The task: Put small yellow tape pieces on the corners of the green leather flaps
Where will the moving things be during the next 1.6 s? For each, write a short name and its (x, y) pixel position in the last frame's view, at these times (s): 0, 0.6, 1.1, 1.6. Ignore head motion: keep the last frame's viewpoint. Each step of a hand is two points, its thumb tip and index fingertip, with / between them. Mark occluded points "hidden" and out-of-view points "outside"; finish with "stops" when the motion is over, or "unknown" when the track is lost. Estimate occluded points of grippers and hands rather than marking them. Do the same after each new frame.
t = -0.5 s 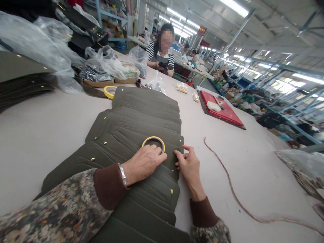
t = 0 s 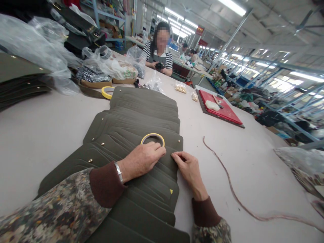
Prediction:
yellow tape roll: (152, 142) (157, 148) stops
left hand: (161, 155)/(161, 156) (165, 161)/(173, 149) (165, 159)/(165, 162) (166, 158)/(164, 160)
right hand: (173, 156)/(171, 158) (172, 162)/(169, 157) (173, 162)/(169, 163) (190, 150)/(189, 150)

